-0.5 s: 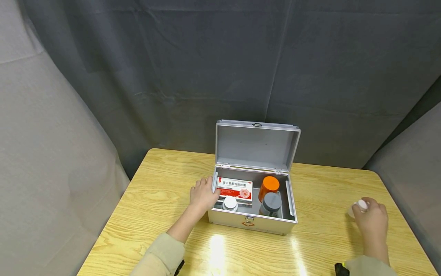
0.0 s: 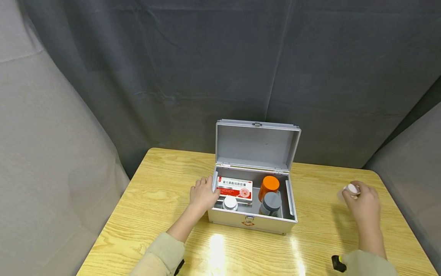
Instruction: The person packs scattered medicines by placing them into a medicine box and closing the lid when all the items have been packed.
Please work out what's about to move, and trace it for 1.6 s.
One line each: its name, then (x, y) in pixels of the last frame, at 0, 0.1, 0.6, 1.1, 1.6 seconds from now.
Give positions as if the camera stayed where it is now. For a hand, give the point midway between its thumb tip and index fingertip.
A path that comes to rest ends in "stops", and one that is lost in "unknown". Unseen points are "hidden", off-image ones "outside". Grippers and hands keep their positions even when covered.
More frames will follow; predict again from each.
small white medicine bottle: (348, 192) (345, 188) (327, 178) (305, 176) (281, 178)
right hand: (351, 187) (348, 183) (331, 173) (308, 172) (286, 173)

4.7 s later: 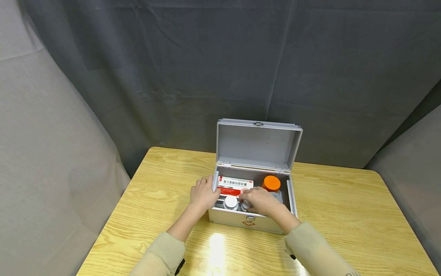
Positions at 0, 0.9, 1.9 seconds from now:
right hand: (249, 203) (252, 192) (300, 125)

